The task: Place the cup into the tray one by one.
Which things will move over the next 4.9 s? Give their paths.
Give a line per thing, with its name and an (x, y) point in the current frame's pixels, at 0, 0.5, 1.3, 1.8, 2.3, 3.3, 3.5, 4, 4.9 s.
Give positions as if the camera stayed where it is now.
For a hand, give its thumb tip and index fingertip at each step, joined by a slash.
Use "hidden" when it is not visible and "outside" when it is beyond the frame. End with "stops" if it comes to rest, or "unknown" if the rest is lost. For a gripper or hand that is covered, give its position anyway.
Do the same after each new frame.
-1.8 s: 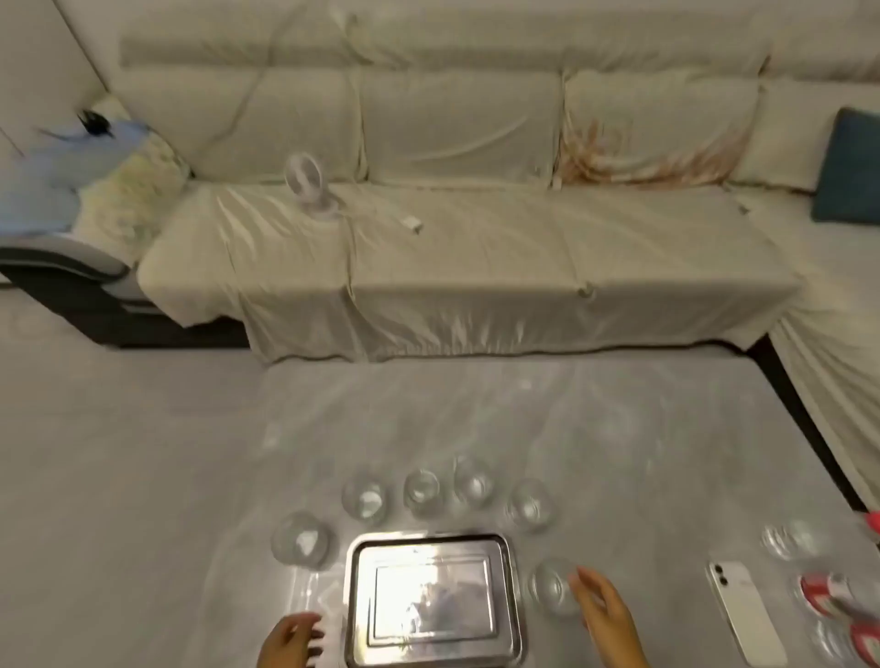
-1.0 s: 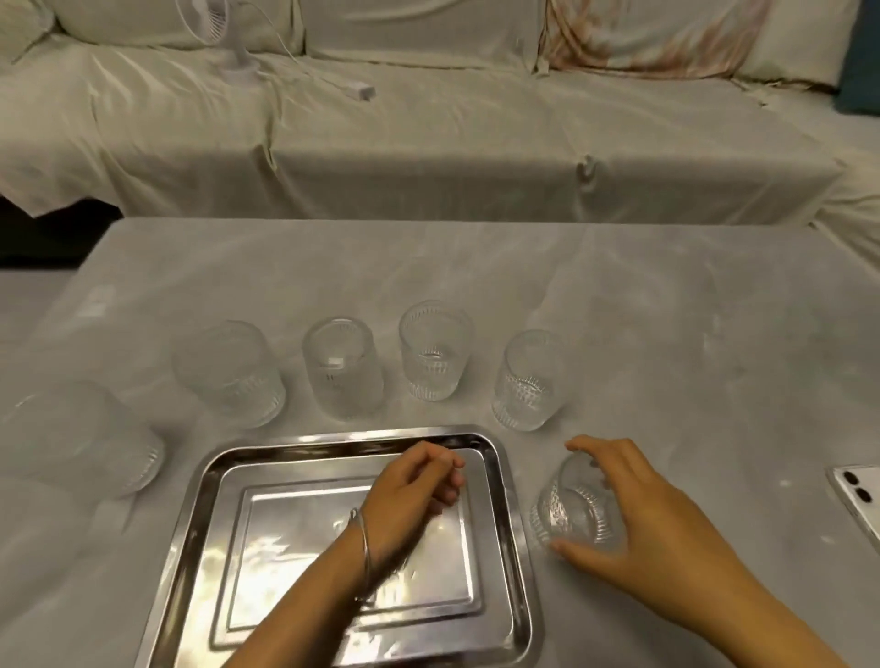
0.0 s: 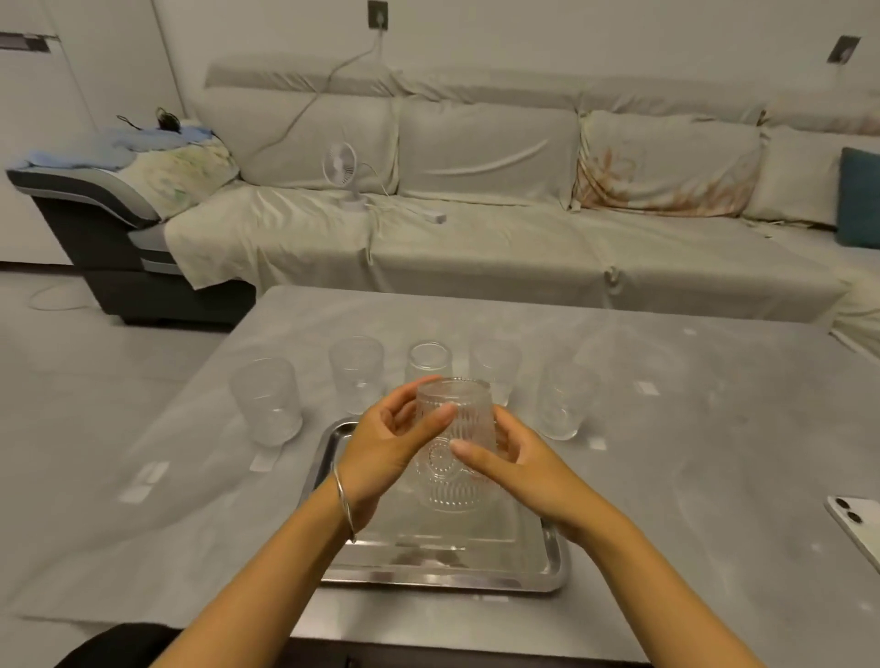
ribbed clear glass cup: (455, 441) (391, 427) (366, 441) (362, 439) (350, 434) (367, 441) stops
ribbed clear glass cup: (267, 401) (267, 401) (267, 401) (271, 401) (279, 323) (455, 435) (442, 447) stops
left hand: (451, 414)/(448, 376) (308, 424)/(315, 411) (322, 463)/(322, 430) (291, 391)/(246, 353) (255, 312)/(246, 304) (387, 407)/(379, 387) (386, 408)/(382, 393) (387, 406)/(383, 392) (380, 380)/(378, 370)
right hand: (453, 446)/(453, 401) (363, 447)/(402, 394) (337, 461)/(380, 406) (359, 418)/(366, 401) (361, 381)/(371, 363) (437, 429)/(465, 389) (420, 441)/(450, 396) (411, 440)/(442, 395) (415, 379)/(442, 347)

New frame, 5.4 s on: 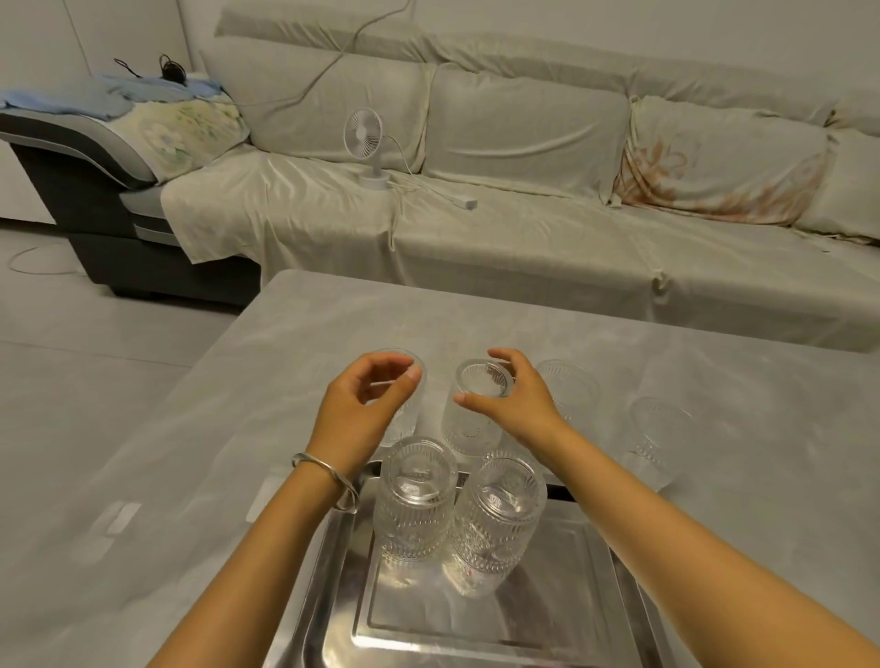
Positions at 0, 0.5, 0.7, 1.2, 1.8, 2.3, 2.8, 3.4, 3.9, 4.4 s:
ribbed clear glass cup: (477, 405) (608, 374) (652, 457) (598, 523) (594, 529) (589, 536) stops
ribbed clear glass cup: (655, 443) (655, 443) (655, 443) (655, 443) (655, 443) (656, 449) (653, 388) (426, 541) (393, 601) (390, 603)
left hand: (413, 371)/(414, 360) (511, 450)/(495, 401) (540, 536)/(516, 435) (543, 536)/(509, 439) (545, 539)/(509, 436) (546, 487)/(513, 439) (618, 496)/(575, 442) (386, 563)/(383, 461) (406, 636)/(388, 523) (409, 644)/(394, 531)
right hand: (455, 396)/(487, 350) (607, 384)/(638, 313) (639, 464)/(668, 381) (582, 522)/(606, 444) (592, 507)/(600, 434) (633, 439)/(673, 395) (707, 396)/(732, 333) (494, 539)/(459, 502) (401, 573)/(394, 551) (407, 589)/(395, 573)

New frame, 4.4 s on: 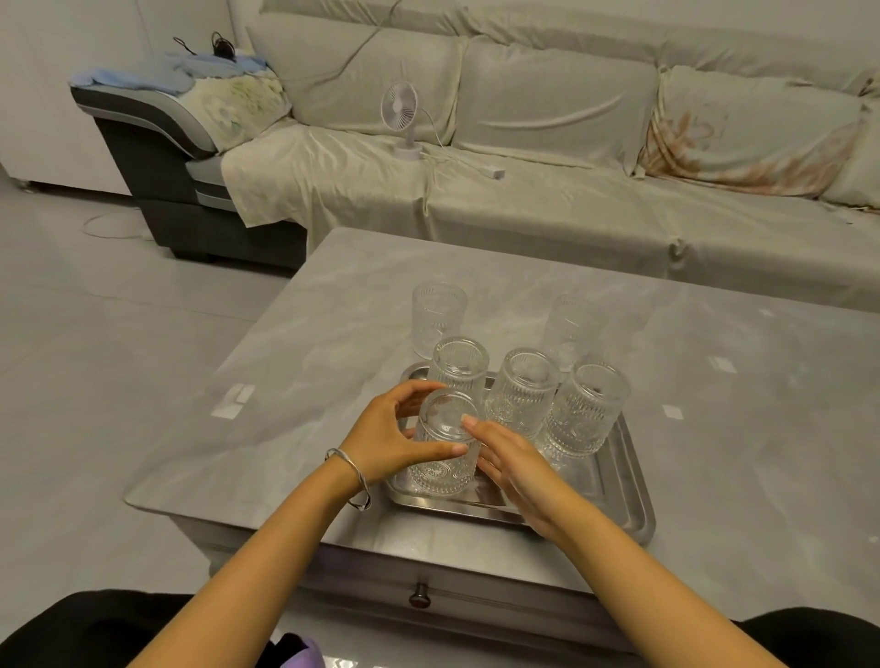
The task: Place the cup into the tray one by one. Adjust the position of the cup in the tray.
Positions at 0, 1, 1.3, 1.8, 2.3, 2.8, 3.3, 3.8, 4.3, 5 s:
ribbed clear glass cup: (439, 317) (439, 317) (434, 306) (523, 275) (568, 392) (536, 452) (525, 452) stops
ribbed clear glass cup: (572, 329) (572, 329) (572, 329) (572, 329) (572, 329) (572, 329) (572, 329) (572, 329) (571, 331) (593, 254)
left hand: (463, 450)/(451, 386) (457, 322)/(421, 274) (455, 301)/(417, 263) (495, 263)/(505, 259) (459, 369)/(454, 341) (467, 407)/(447, 353) (467, 406)/(446, 353) (476, 336)/(470, 295) (519, 300)/(517, 286) (592, 282)/(558, 249)
right hand: (461, 421)/(448, 423) (491, 338)/(487, 331) (494, 337)/(490, 327) (582, 271)/(541, 262) (606, 402)/(601, 344) (526, 452)/(544, 388) (504, 450)/(523, 388) (573, 356)/(577, 328) (554, 315)/(586, 286) (640, 231)/(599, 234)

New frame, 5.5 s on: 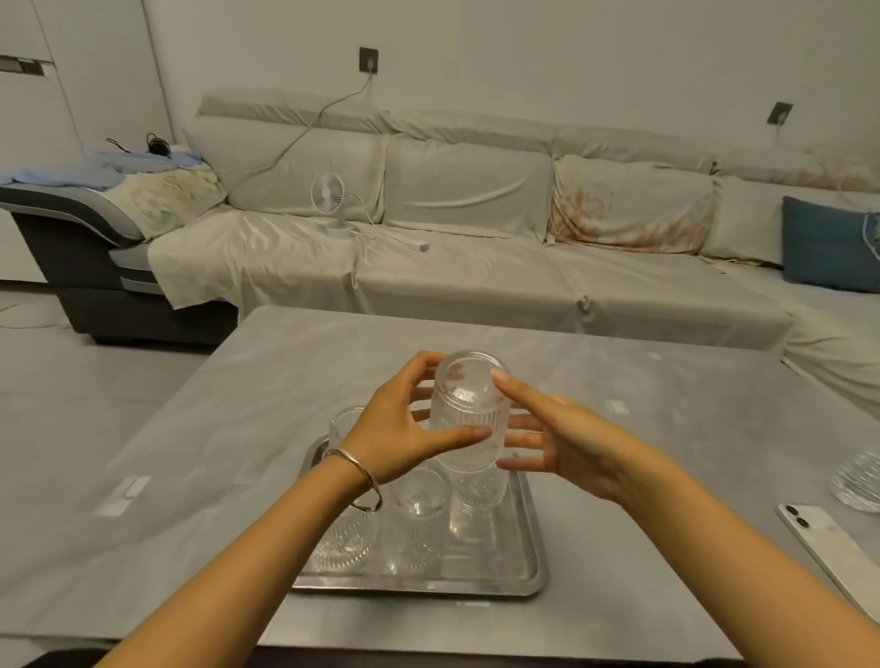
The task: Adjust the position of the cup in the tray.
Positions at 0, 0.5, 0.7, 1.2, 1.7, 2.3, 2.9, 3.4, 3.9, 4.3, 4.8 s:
ribbed clear glass cup: (480, 479) (480, 479) (480, 479) (480, 479) (480, 479) (480, 479) (482, 453) stops
ribbed clear glass cup: (342, 530) (342, 530) (342, 530) (342, 530) (342, 530) (342, 530) (345, 512) (349, 509) (346, 507) (344, 516) (344, 516)
ribbed clear glass cup: (469, 409) (505, 482) (504, 502) (490, 522) (486, 524) (489, 524) (490, 520) (487, 518) stops
left hand: (490, 436)/(467, 369) (453, 486)/(445, 420) (438, 490)/(436, 434) (436, 492)/(430, 434) (437, 492)/(430, 435) (410, 517)/(378, 403) (365, 550)/(329, 432) (369, 542)/(343, 431) (368, 542)/(344, 431) (399, 541)/(399, 425) (408, 539)/(422, 458)
right hand: (494, 384)/(478, 400) (525, 457)/(512, 464) (519, 476)/(509, 486) (488, 489)/(494, 502) (488, 490)/(492, 500) (477, 519)/(522, 446) (469, 565)/(510, 440) (462, 560)/(505, 439) (458, 557)/(503, 436) (459, 556)/(482, 430) (468, 553)/(452, 460)

